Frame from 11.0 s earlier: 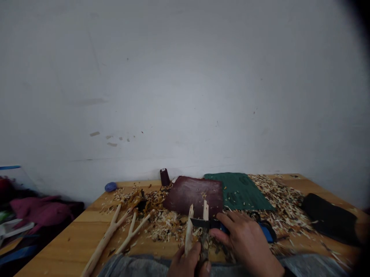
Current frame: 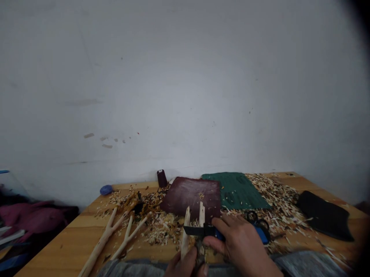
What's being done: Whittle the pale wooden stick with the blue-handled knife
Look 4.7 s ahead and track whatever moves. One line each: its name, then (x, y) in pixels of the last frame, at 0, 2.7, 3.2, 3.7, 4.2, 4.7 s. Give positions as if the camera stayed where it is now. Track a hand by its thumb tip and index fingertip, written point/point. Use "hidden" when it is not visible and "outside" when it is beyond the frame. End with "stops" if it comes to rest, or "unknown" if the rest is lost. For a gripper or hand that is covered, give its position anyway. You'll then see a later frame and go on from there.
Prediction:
pale forked wooden stick: hidden (203, 254) (207, 257) (198, 260) (193, 272) (195, 274)
blue-handled knife: (220, 232) (227, 224) (226, 223) (228, 222) (231, 241) (233, 246)
right hand: (206, 241)/(214, 229) (213, 223)/(211, 222) (215, 224)/(214, 230) (216, 223)/(215, 224) (221, 239)/(223, 243) (218, 250)/(227, 242)

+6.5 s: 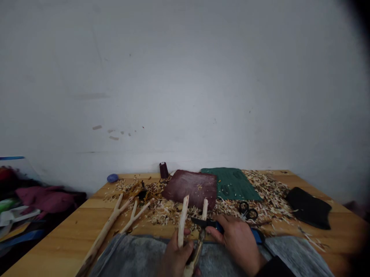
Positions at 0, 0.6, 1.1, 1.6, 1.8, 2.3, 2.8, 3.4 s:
blue-handled knife: (221, 228) (223, 224) (229, 219) (222, 227) (222, 227) (223, 224) (237, 215) (224, 226)
right hand: (208, 228)/(216, 224) (210, 229)/(220, 223) (217, 219)/(227, 217) (210, 227)/(216, 225) (209, 227)/(215, 225) (210, 228)/(218, 222) (220, 216)/(230, 213) (210, 227)/(218, 224)

